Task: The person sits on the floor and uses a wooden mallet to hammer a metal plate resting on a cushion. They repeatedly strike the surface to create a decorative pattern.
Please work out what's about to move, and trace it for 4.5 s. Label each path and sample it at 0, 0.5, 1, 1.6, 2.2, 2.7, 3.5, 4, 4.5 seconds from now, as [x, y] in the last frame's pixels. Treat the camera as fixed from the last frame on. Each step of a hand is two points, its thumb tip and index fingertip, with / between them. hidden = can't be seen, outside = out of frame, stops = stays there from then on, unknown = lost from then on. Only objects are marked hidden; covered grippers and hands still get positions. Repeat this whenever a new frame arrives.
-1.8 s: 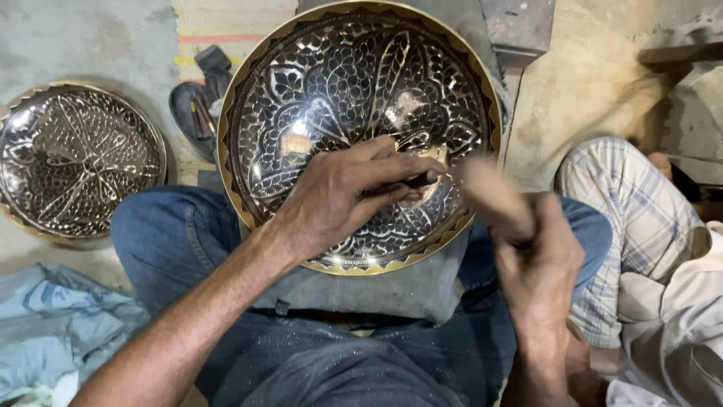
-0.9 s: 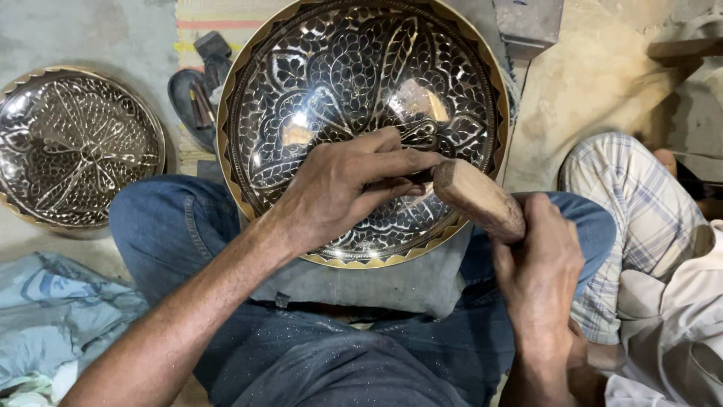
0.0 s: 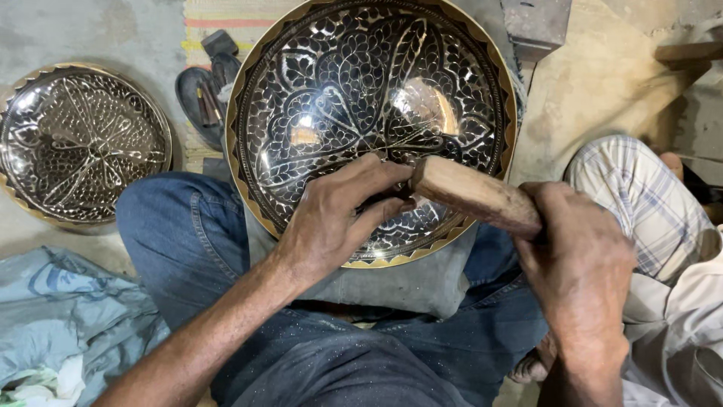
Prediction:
wooden mallet stick: [486, 200] [484, 201] [538, 193] [519, 191] [504, 201] [528, 191] [523, 198] [528, 200] [557, 194]
left hand: [404, 211]/[411, 176] [398, 210]/[410, 178] [394, 209]/[405, 178] [397, 220]/[408, 191] [394, 213]/[405, 180] [396, 212]/[407, 180] [394, 215]/[408, 183] [395, 214]/[414, 183] [397, 215]/[416, 182]
right hand: [518, 231]/[532, 193] [516, 226]/[533, 198] [526, 209]/[553, 182] [512, 229]/[538, 199] [515, 224]/[538, 194] [507, 225]/[529, 191] [513, 226]/[538, 200] [529, 213]/[547, 190] [523, 217]/[555, 199]

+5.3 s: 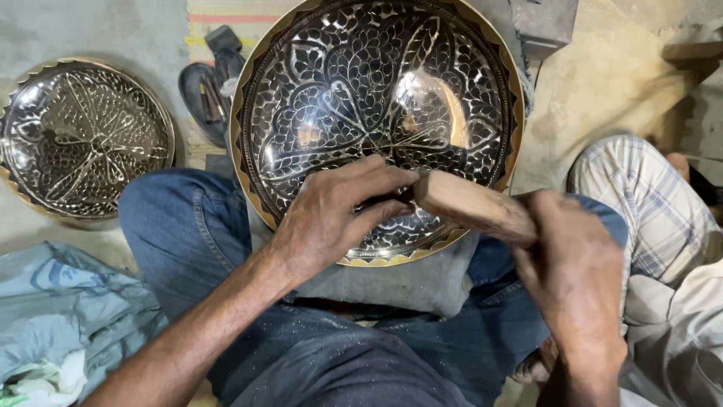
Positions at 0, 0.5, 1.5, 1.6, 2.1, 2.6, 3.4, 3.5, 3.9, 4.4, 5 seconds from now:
wooden mallet stick: [483, 209] [513, 197] [494, 210] [551, 186] [484, 210] [488, 210] [590, 207] [629, 201] [483, 213] [517, 207] [500, 221]
right hand: [514, 241]/[526, 210] [520, 227]/[537, 197] [524, 237]/[535, 211] [513, 215]/[534, 205] [514, 245]/[530, 216] [515, 242]/[530, 208] [534, 213]/[559, 221] [543, 209]/[556, 213] [512, 245]/[530, 220] [514, 223]/[539, 205] [517, 236]/[530, 217]

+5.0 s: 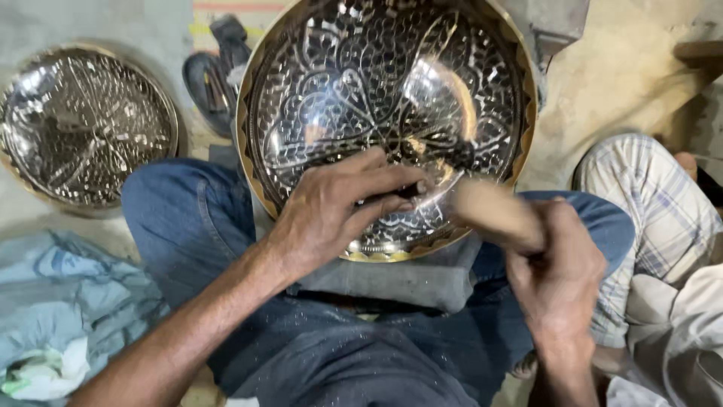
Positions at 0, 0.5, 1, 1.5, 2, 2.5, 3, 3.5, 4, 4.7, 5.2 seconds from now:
wooden mallet stick: [503, 217] [554, 210] [542, 224] [611, 215] [496, 218] [513, 220] [503, 221] [477, 221] [544, 163] [478, 181] [527, 151]
small metal chisel: [415, 189] [418, 189] [419, 190] [420, 189] [428, 189] [429, 189] [428, 191] [416, 194] [359, 171] [376, 174] [372, 190]
left hand: [398, 209]/[421, 178] [403, 211]/[422, 181] [406, 211]/[427, 180] [402, 210]/[423, 179] [411, 211]/[437, 179] [414, 214]/[443, 179] [412, 218]/[444, 183] [399, 216]/[428, 182] [376, 189]/[371, 162] [382, 189]/[376, 167] [385, 199]/[381, 183]
right hand: [519, 233]/[532, 214] [514, 227]/[550, 205] [505, 238]/[525, 220] [536, 221]/[549, 223] [523, 250]/[533, 231] [515, 244]/[524, 231] [517, 243]/[534, 222] [498, 252]/[514, 230] [497, 194]/[524, 169] [507, 212]/[519, 164] [522, 153]/[538, 127]

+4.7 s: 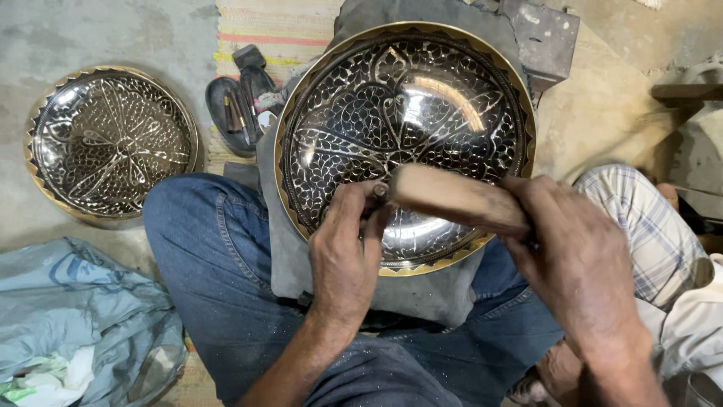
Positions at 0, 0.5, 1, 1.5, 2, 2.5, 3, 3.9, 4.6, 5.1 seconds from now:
wooden mallet stick: [474, 203] [520, 177] [524, 181] [516, 190] [510, 189] [511, 183] [495, 153] [516, 192] [494, 180] [534, 121]
small metal chisel: [376, 194] [372, 210] [363, 217] [359, 226] [361, 223] [360, 226] [371, 202] [365, 217] [366, 217] [375, 199]
left hand: [382, 209]/[377, 187] [384, 219]/[381, 203] [379, 214]/[370, 200] [370, 217]/[365, 199] [375, 218]/[365, 198] [375, 215]/[365, 198] [382, 215]/[370, 194] [373, 218]/[369, 188] [369, 220]/[369, 190] [382, 213]/[372, 190]
right hand: [502, 235]/[513, 189] [516, 178]/[530, 155] [512, 178]/[534, 159] [522, 200]/[525, 174] [517, 196]/[528, 163] [503, 181]/[525, 158] [519, 168]/[544, 149] [521, 190]/[535, 174] [521, 199]/[533, 171] [522, 174]/[559, 146]

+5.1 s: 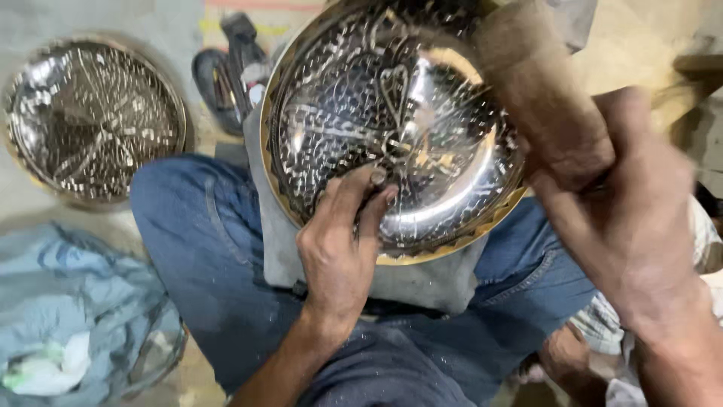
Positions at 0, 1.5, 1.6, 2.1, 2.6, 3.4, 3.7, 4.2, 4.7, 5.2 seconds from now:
wooden mallet stick: [548, 96] [488, 164] [521, 177] [529, 172] [512, 123] [522, 184] [475, 159] [597, 289] [526, 319] outside
small metal chisel: [376, 180] [372, 193] [364, 209] [361, 206] [370, 186] [358, 216] [372, 187] [337, 206] [320, 218] [339, 212]
left hand: [384, 195]/[374, 171] [380, 200]/[370, 176] [373, 202]/[369, 175] [362, 208]/[358, 169] [383, 200]/[369, 176] [368, 209]/[363, 176] [371, 204]/[366, 178] [354, 208]/[341, 184] [339, 216]/[322, 194] [356, 214]/[342, 189]
right hand: [532, 154]/[573, 124] [516, 177]/[534, 143] [535, 172]/[545, 159] [545, 160]/[550, 152] [515, 160]/[556, 117] [532, 197]/[535, 157] [512, 203]/[537, 161] [456, 275]/[466, 238] [438, 344]/[437, 301] [435, 352]/[446, 304]

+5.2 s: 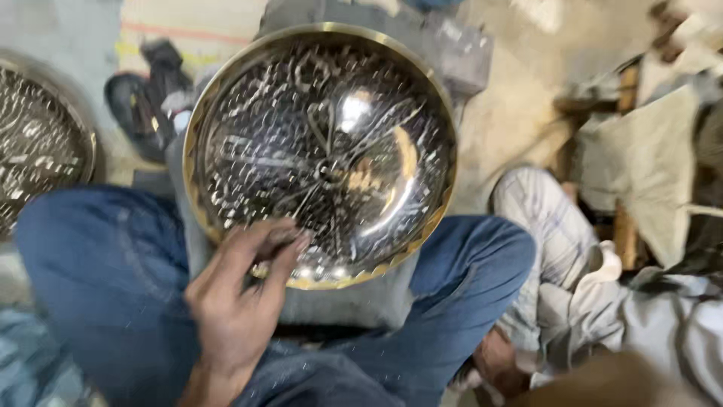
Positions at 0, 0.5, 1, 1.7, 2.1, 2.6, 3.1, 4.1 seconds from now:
wooden mallet stick: [599, 387] [474, 239] [420, 216] [447, 188] [442, 189] [446, 189] [445, 196] [442, 184]
small metal chisel: [278, 240] [348, 195] [329, 202] [302, 231] [296, 234] stops
left hand: [296, 241]/[280, 217] [348, 219]/[352, 183] [336, 214]/[330, 193] [312, 226]/[306, 202] [312, 220]/[299, 200] [304, 225]/[297, 200] [310, 225]/[294, 201] [308, 227]/[296, 211]
right hand: [381, 373]/[389, 323] [415, 272]/[441, 251] [445, 256]/[456, 203] [450, 192]/[453, 159] [446, 192]/[454, 160] [459, 181]/[453, 155] [452, 186]/[461, 164] [447, 185]/[459, 155]

